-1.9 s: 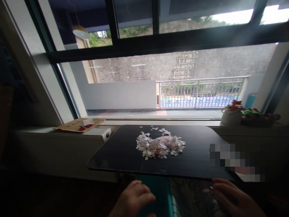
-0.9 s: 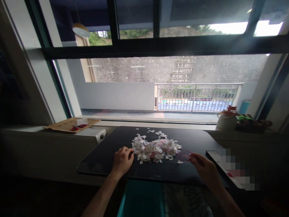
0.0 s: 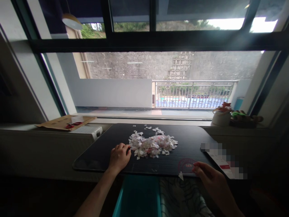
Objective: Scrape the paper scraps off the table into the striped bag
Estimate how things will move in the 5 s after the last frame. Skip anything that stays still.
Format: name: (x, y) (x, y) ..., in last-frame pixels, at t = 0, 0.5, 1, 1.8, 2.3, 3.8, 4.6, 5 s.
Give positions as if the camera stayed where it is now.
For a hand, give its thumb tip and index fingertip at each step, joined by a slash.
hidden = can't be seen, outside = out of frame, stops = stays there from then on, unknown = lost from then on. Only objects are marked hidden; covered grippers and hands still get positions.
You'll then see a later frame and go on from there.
pink transparent protractor: (186, 166) (175, 152) (177, 154) (181, 160) (182, 163) (163, 166) (155, 172) (182, 163)
right hand: (195, 166)/(193, 164) (181, 151)/(179, 150) (182, 153)/(180, 152) (188, 159)/(185, 158) (191, 165)/(189, 164) (170, 169)/(169, 168) (164, 172)/(162, 173) (191, 166)/(190, 164)

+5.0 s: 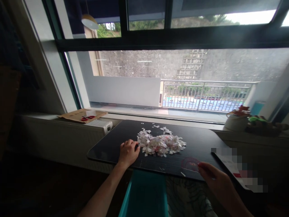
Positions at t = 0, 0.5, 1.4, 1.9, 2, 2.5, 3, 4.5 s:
pink transparent protractor: (191, 165) (195, 175) (193, 197) (196, 197) (199, 188) (183, 146) (181, 154) (174, 157)
right hand: (200, 169)/(198, 167) (204, 181)/(202, 178) (199, 198)/(198, 201) (204, 196)/(201, 197) (206, 188)/(204, 187) (191, 149)/(189, 147) (188, 153)/(185, 152) (181, 158)/(179, 157)

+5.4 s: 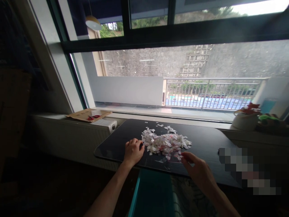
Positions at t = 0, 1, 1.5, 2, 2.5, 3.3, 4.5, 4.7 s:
pink transparent protractor: (176, 156) (178, 151) (183, 150) (189, 151) (171, 152) (172, 152) (169, 153) (166, 153)
left hand: (143, 146)/(143, 144) (158, 161)/(160, 164) (154, 146)/(154, 151) (152, 157)/(157, 157) (140, 143)/(144, 142) (142, 143)/(145, 143) (146, 166)/(152, 167) (146, 165)/(152, 167)
right hand: (184, 158)/(181, 155) (185, 153)/(183, 152) (190, 152)/(188, 150) (195, 154)/(194, 152) (180, 155)/(176, 153) (180, 154)/(176, 152) (177, 153)/(174, 151) (174, 153)/(172, 151)

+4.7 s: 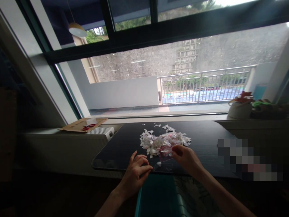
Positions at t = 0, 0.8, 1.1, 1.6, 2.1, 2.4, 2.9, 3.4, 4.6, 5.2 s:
pink transparent protractor: (166, 154) (169, 153) (166, 153) (171, 144) (168, 150) (168, 151) (167, 152) (182, 156) (191, 157) (191, 158)
left hand: (147, 170)/(153, 171) (148, 169)/(153, 170) (148, 168)/(154, 169) (155, 151)/(156, 157) (155, 152)/(156, 154) (153, 160)/(158, 160) (137, 147)/(141, 145) (136, 147)/(138, 146) stops
right hand: (174, 153)/(172, 151) (176, 151)/(174, 151) (174, 152)/(172, 151) (177, 146)/(175, 145) (177, 150)/(174, 150) (178, 151)/(175, 150) (176, 153)/(173, 152) (190, 153)/(188, 151) (199, 155)/(196, 153) (201, 159)/(198, 157)

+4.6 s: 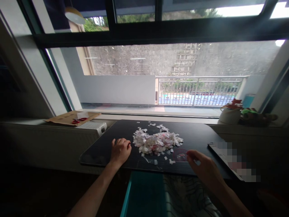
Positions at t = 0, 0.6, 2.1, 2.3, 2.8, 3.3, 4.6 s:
pink transparent protractor: (182, 157) (181, 157) (182, 157) (182, 161) (186, 165) (184, 151) (188, 160)
right hand: (189, 155)/(186, 153) (191, 159)/(188, 157) (189, 159)/(186, 157) (191, 162)/(188, 160) (195, 167)/(192, 165) (190, 152)/(189, 150) (196, 161)/(194, 160)

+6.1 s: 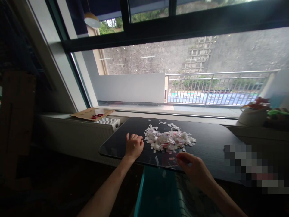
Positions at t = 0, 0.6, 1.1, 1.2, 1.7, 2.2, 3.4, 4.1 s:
pink transparent protractor: (170, 160) (183, 154) (188, 151) (180, 153) (179, 152) (187, 154) (160, 163) (161, 165)
left hand: (141, 140)/(144, 140) (179, 155)/(179, 156) (180, 150)/(184, 153) (174, 150)/(178, 152) (174, 150)/(178, 152) (180, 155)/(185, 157) (151, 163)/(156, 163) (149, 166)/(157, 167)
right hand: (178, 158)/(175, 158) (195, 153)/(191, 151) (214, 152)/(209, 149) (214, 152)/(209, 149) (214, 152)/(208, 150) (214, 153)/(208, 150) stops

